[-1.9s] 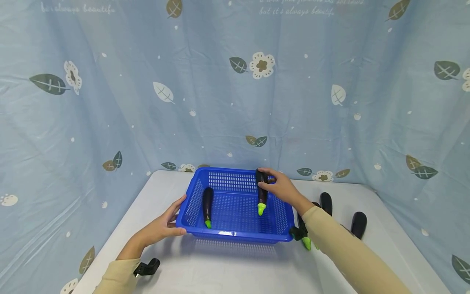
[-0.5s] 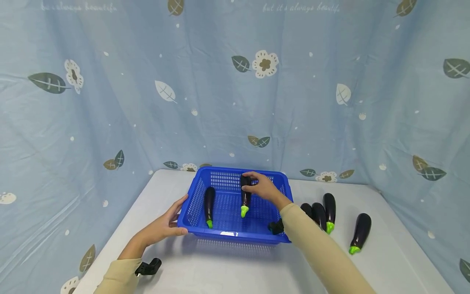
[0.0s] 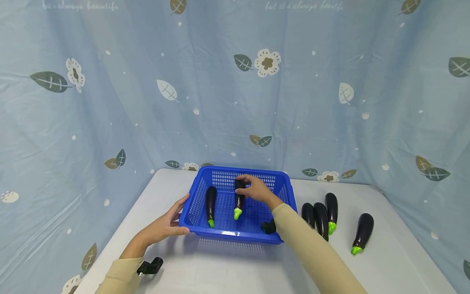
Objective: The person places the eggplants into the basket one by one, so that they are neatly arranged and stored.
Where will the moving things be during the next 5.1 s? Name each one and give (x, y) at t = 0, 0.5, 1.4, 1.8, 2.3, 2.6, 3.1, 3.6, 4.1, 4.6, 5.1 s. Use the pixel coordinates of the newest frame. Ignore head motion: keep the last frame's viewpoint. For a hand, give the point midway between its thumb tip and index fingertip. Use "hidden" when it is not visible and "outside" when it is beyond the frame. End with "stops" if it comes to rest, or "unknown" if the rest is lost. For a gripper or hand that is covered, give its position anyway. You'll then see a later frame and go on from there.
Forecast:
purple eggplant with green stem: (239, 198) (233, 202) (224, 205) stops
right hand: (235, 187) (227, 190) (218, 194) (217, 197) (217, 197) (220, 197) (226, 193) (238, 187) (248, 184) (259, 178) (270, 175)

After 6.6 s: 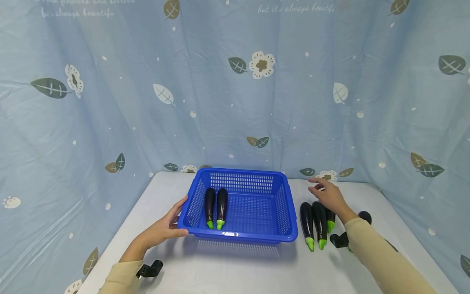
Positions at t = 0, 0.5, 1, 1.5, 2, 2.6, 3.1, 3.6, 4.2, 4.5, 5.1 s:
purple eggplant with green stem: (364, 220) (364, 220) (364, 220) (364, 220) (364, 220) (364, 220) (354, 230) (353, 229) (346, 226) (340, 222) (332, 218)
right hand: (310, 185) (321, 192) (333, 197) (347, 202) (360, 208) (365, 216) (363, 219) (362, 218) (358, 214) (354, 212) (342, 207)

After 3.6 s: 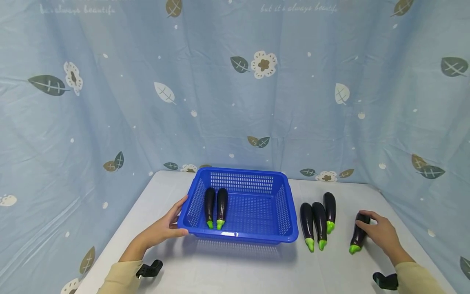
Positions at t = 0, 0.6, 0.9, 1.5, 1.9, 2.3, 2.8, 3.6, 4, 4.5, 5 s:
purple eggplant with green stem: (360, 232) (353, 229) (348, 225) (340, 221) (337, 220) (332, 217) (325, 214) (315, 213) (312, 208) (303, 202) (296, 200)
right hand: (363, 219) (359, 215) (354, 212) (342, 207) (338, 205) (333, 202) (326, 199) (314, 192) (310, 187) (301, 182) (296, 180)

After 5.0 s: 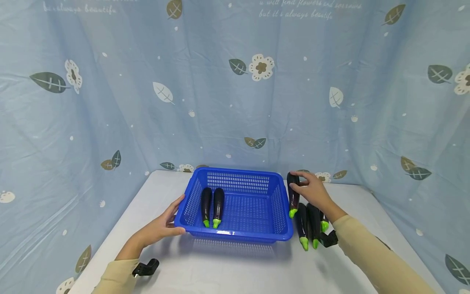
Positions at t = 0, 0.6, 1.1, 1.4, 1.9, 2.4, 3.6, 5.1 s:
purple eggplant with green stem: (293, 194) (281, 193) (272, 193) (268, 192) (258, 192) (252, 193) (237, 203) (228, 207)
right hand: (291, 180) (277, 178) (268, 178) (263, 177) (253, 178) (247, 180) (232, 190) (227, 196)

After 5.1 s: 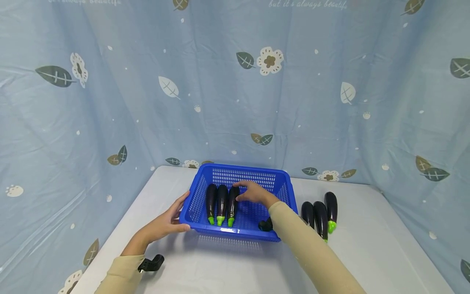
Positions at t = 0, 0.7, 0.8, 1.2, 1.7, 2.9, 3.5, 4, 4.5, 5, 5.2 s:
right hand: (232, 194) (237, 193) (238, 192) (242, 190) (250, 185) (273, 177) (288, 179) (301, 183) (315, 186) (328, 192) (331, 194)

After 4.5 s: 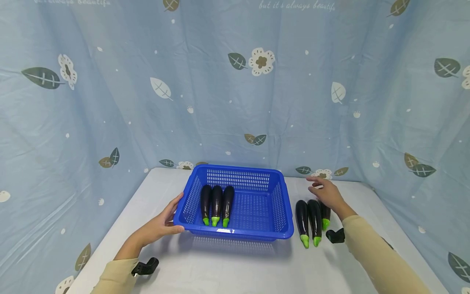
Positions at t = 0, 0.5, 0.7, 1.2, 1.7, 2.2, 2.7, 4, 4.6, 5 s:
purple eggplant with green stem: (325, 214) (325, 214) (325, 214) (325, 214) (327, 206) (326, 207) (326, 205) (316, 198) (306, 193) (299, 191)
right hand: (308, 185) (320, 191) (324, 192) (325, 198) (324, 201) (325, 201) (327, 199) (316, 189) (305, 185) (298, 181)

